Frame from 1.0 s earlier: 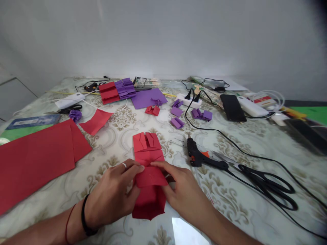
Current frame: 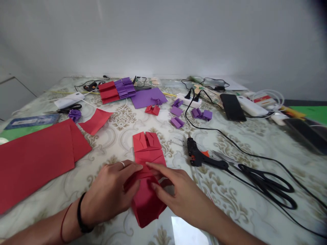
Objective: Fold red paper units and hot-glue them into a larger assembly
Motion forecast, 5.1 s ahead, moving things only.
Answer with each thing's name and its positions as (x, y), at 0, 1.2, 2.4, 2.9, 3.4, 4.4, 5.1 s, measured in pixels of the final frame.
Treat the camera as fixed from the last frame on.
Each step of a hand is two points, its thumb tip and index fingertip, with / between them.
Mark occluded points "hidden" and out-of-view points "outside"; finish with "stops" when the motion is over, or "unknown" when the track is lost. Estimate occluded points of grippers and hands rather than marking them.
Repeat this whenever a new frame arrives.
red folded paper unit: (148, 196) (148, 197) (144, 190) (145, 185) (148, 190) (149, 202) (150, 197)
left hand: (136, 176)/(145, 170) (131, 171)/(136, 181) (130, 167)/(133, 172) (141, 167)/(139, 168) (143, 178)/(141, 164) (143, 188)/(152, 181) (143, 190)/(151, 181)
right hand: (152, 183)/(142, 165) (154, 183)/(146, 160) (149, 206)/(145, 210) (154, 200)/(145, 194) (156, 176)/(150, 162) (155, 200)/(159, 197) (154, 193)/(158, 195)

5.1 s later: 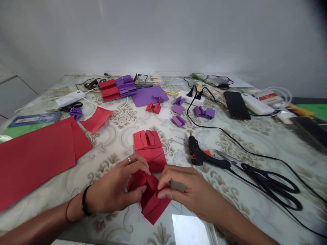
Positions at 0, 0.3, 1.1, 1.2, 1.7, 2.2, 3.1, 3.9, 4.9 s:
red folded paper unit: (150, 195) (148, 195) (150, 188) (151, 189) (151, 183) (154, 164) (156, 168) (156, 167) (159, 210)
long red folded paper assembly: (149, 149) (149, 149) (149, 149) (149, 149) (149, 149) (149, 149) (147, 147) (146, 150) (151, 159)
left hand: (143, 188)/(151, 179) (131, 174)/(144, 173) (137, 174)/(144, 175) (140, 180)/(144, 177) (143, 171)/(143, 168) (142, 150)/(149, 136) (131, 146)/(133, 142) (138, 153)/(146, 147) (143, 199)/(156, 185)
right hand: (153, 191)/(158, 193) (151, 194)/(152, 185) (159, 175)/(162, 178) (161, 174)/(162, 177) (155, 172)/(157, 176) (157, 149)/(154, 145) (157, 138)/(156, 139) (167, 169)/(160, 163) (210, 161)/(203, 148)

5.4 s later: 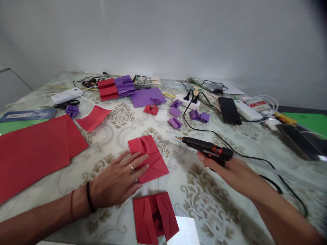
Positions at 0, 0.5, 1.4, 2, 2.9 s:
long red folded paper assembly: (148, 158) (144, 164) stops
black hot glue gun: (208, 149) (177, 157) (162, 173) (162, 177) (167, 170)
left hand: (139, 183)/(149, 168) (138, 187)/(145, 172) (136, 178)/(145, 166) (132, 173)/(146, 165) (132, 173)/(145, 164)
right hand: (200, 155)/(198, 157) (172, 166)/(172, 156) (161, 180)/(165, 185) (161, 183)/(163, 188) (165, 173)/(171, 181)

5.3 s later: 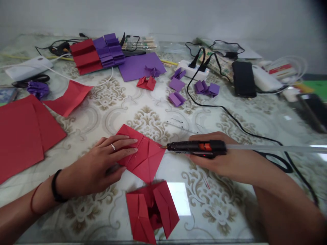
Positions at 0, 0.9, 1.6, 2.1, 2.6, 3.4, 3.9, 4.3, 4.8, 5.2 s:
black hot glue gun: (199, 148) (196, 149) (189, 168) (194, 156) (195, 147) (181, 161) (167, 170) (176, 171) (191, 175) (193, 177)
right hand: (191, 154)/(197, 159) (180, 154)/(193, 160) (176, 173)/(190, 180) (182, 161)/(195, 167) (186, 152)/(191, 154) (165, 160)/(175, 167) (156, 169)/(164, 175) (164, 170)/(170, 177) (178, 174)/(190, 183) (181, 175)/(193, 184)

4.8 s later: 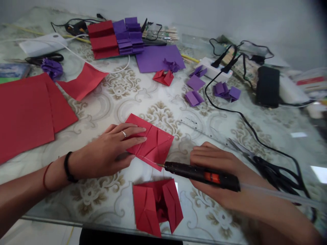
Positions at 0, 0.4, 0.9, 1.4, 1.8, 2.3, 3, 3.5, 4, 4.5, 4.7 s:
black hot glue gun: (205, 176) (207, 178) (197, 140) (187, 138) (194, 147) (205, 163) (179, 166) (180, 165) (204, 154) (215, 146) (217, 146)
right hand: (190, 173)/(203, 184) (191, 175)/(205, 185) (175, 142)/(190, 151) (172, 141)/(181, 148) (177, 150)/(183, 155) (189, 165)/(207, 173) (163, 162)/(179, 171) (170, 161)/(179, 170) (187, 154)/(197, 161) (199, 148)/(208, 156) (198, 147)/(207, 154)

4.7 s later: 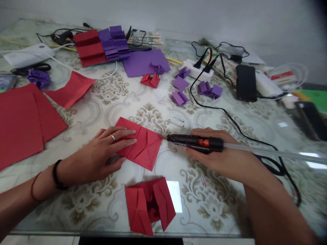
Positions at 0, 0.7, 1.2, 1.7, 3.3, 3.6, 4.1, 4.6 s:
red folded paper unit: (150, 204) (150, 204) (150, 204) (155, 216) hidden (153, 163) (207, 148) (184, 158)
long red folded paper assembly: (138, 142) (138, 142) (130, 142) (129, 143) (127, 148) (117, 139) (117, 139) (127, 147)
black hot glue gun: (198, 142) (222, 135) (210, 128) stops
left hand: (122, 155)/(137, 144) (121, 155)/(136, 144) (121, 156)/(131, 145) (121, 158)/(129, 145) (124, 156)/(130, 148) (126, 167)/(118, 172) (90, 120)/(77, 141) (117, 152)/(125, 145)
right hand: (184, 145)/(192, 151) (200, 139)/(213, 142) (200, 171)/(194, 162) (164, 214)/(141, 200) unknown

